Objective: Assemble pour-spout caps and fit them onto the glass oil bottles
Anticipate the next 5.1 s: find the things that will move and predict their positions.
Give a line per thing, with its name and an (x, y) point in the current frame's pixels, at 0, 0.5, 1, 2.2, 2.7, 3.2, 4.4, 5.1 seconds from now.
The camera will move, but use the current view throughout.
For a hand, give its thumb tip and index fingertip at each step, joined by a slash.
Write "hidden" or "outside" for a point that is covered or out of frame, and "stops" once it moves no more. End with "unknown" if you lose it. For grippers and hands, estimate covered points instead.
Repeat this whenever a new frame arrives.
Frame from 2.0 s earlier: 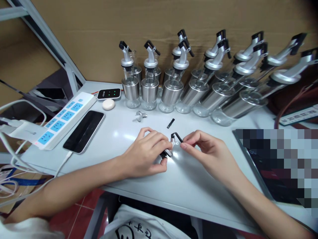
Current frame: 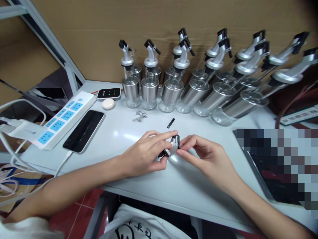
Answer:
silver pour spout with black stopper: (170, 150) (168, 153) (169, 161) (166, 156) (168, 156) (167, 152) (163, 141) (161, 144)
black spout lever: (178, 140) (180, 144) (182, 155) hidden hidden outside (179, 127) (173, 133)
left hand: (165, 154)/(171, 152) (164, 156)/(172, 154) (165, 164)/(170, 164) (163, 158)/(169, 157) (164, 159)/(171, 159) (163, 155)/(169, 154) (162, 146)/(168, 141) (158, 147)/(163, 144)
right hand: (176, 150)/(182, 154) (182, 147)/(176, 143) (180, 161)/(164, 149) (178, 200)/(172, 191) (181, 209)/(173, 202) outside (183, 135)/(185, 141) (174, 144)/(178, 149)

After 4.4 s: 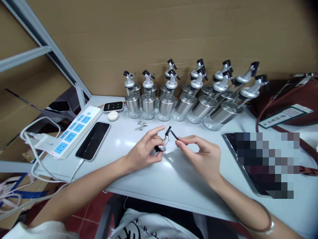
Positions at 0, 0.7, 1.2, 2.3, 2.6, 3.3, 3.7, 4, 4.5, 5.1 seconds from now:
silver pour spout with black stopper: (162, 147) (160, 149) (160, 153) (161, 157) (161, 158) (163, 155) (171, 146) (184, 139) (190, 136) (199, 131)
black spout lever: (173, 135) (169, 140) (170, 145) (173, 151) (172, 151) (172, 148) (179, 139) (190, 129) (192, 125) (206, 120)
left hand: (161, 151)/(165, 146) (158, 152)/(162, 149) (160, 155)/(162, 153) (163, 162)/(162, 158) (164, 164)/(161, 159) (160, 159)/(164, 156) (161, 154)/(168, 144) (146, 110)/(144, 97) (154, 82)/(155, 77) unknown
right hand: (177, 141)/(179, 145) (170, 149)/(174, 152) (171, 149)/(168, 148) (174, 157)/(163, 152) (173, 159)/(163, 153) (169, 156)/(162, 150) (180, 142)/(173, 140) (191, 129)/(182, 131) (195, 126)/(184, 129) (211, 123)/(201, 116)

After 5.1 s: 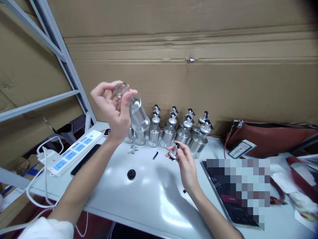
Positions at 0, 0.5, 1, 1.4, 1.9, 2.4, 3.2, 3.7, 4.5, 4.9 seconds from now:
silver pour spout with black stopper: (173, 154) (174, 149) (174, 153) (158, 154) (158, 157) (158, 158) (133, 108) (144, 111) stops
black spout lever: (177, 146) (182, 147) (181, 145) (167, 148) (164, 150) (161, 152) (133, 101) (145, 107) stops
glass oil bottle with steel sleeve: (136, 113) (149, 164) (155, 167) (155, 169) (155, 170) (154, 169) (137, 128) (146, 124) stops
silver pour spout body: (134, 149) (134, 149) (134, 149) (134, 149) (134, 149) (134, 149) (134, 149) (134, 149) (138, 149) (155, 166)
left hand: (132, 95)/(116, 89) (154, 157)/(146, 148) (159, 173)/(154, 155) (161, 176)/(155, 155) (162, 177)/(154, 154) (161, 177)/(152, 156) (147, 126)/(130, 108) (148, 128)/(139, 116) (142, 151)/(140, 150) (159, 175)/(155, 169)
right hand: (178, 148)/(175, 143) (173, 155)/(183, 141) (175, 164)/(178, 153) (162, 181)/(164, 155) (162, 174)/(156, 157) (160, 168)/(153, 160) (166, 163)/(169, 149) (168, 161)/(168, 147) (178, 152)/(174, 149) (158, 166)/(156, 164)

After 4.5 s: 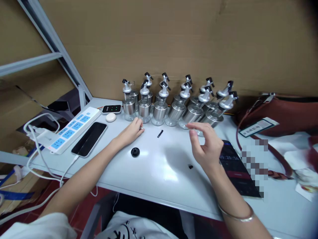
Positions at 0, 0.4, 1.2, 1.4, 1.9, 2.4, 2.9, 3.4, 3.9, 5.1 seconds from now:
silver pour spout body: (141, 127) (161, 145) (169, 145) (169, 148) (169, 150) (168, 147) (167, 150) (167, 157) (166, 153) (169, 154)
small black spout tip: (191, 167) (191, 167) (191, 167) (191, 167) (189, 166) (182, 153) (173, 137) (166, 136) (173, 147) (174, 148)
left hand: (145, 129)/(143, 128) (167, 155)/(162, 148) (166, 155)/(172, 149) (165, 157)/(172, 152) (164, 157)/(170, 155) (162, 156)/(169, 153) (162, 159)/(169, 156) (161, 166)/(168, 162) (161, 164)/(166, 158) (163, 164)/(169, 158)
right hand: (191, 131)/(187, 128) (165, 146)/(163, 144) (171, 140)/(169, 139) (170, 143)/(172, 142) (193, 167)/(189, 166) (184, 153)/(177, 152) (175, 140)/(174, 138) (166, 138)/(167, 137) (174, 150)/(175, 147) (174, 147)/(165, 149)

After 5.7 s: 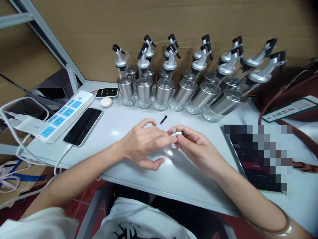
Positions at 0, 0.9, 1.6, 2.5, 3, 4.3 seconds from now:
silver pour spout body: (175, 139) (183, 128) (177, 131) (174, 133) (174, 128) (173, 131)
left hand: (163, 155)/(175, 142) (166, 140)/(163, 138) (165, 141)/(163, 140) (163, 140)/(162, 145) (163, 136)/(165, 139) (168, 144)/(172, 131)
right hand: (176, 135)/(169, 134) (187, 124)/(186, 124) (182, 128)/(179, 126) (176, 132)/(174, 133) (176, 130)/(173, 122) (170, 137)/(170, 129)

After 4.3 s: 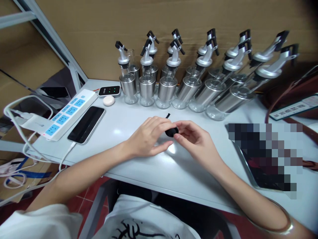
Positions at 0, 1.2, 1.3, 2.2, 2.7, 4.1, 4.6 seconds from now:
silver pour spout body: (177, 129) (169, 128) (169, 128) (168, 131) (168, 131) (168, 132) (169, 134)
round black stopper: (171, 131) (170, 134) (170, 135) (168, 137) (168, 137) (168, 137) (169, 140)
left hand: (172, 142)/(177, 129) (168, 142)/(163, 137) (169, 142)/(162, 138) (167, 144)/(161, 140) (165, 143)/(161, 140) (165, 142)/(160, 140) (164, 146)/(159, 142)
right hand: (174, 134)/(174, 127) (173, 140)/(171, 129) (172, 141)/(170, 129) (172, 144)/(170, 134) (172, 143)/(170, 134) (173, 143)/(170, 133) (173, 146)/(174, 140)

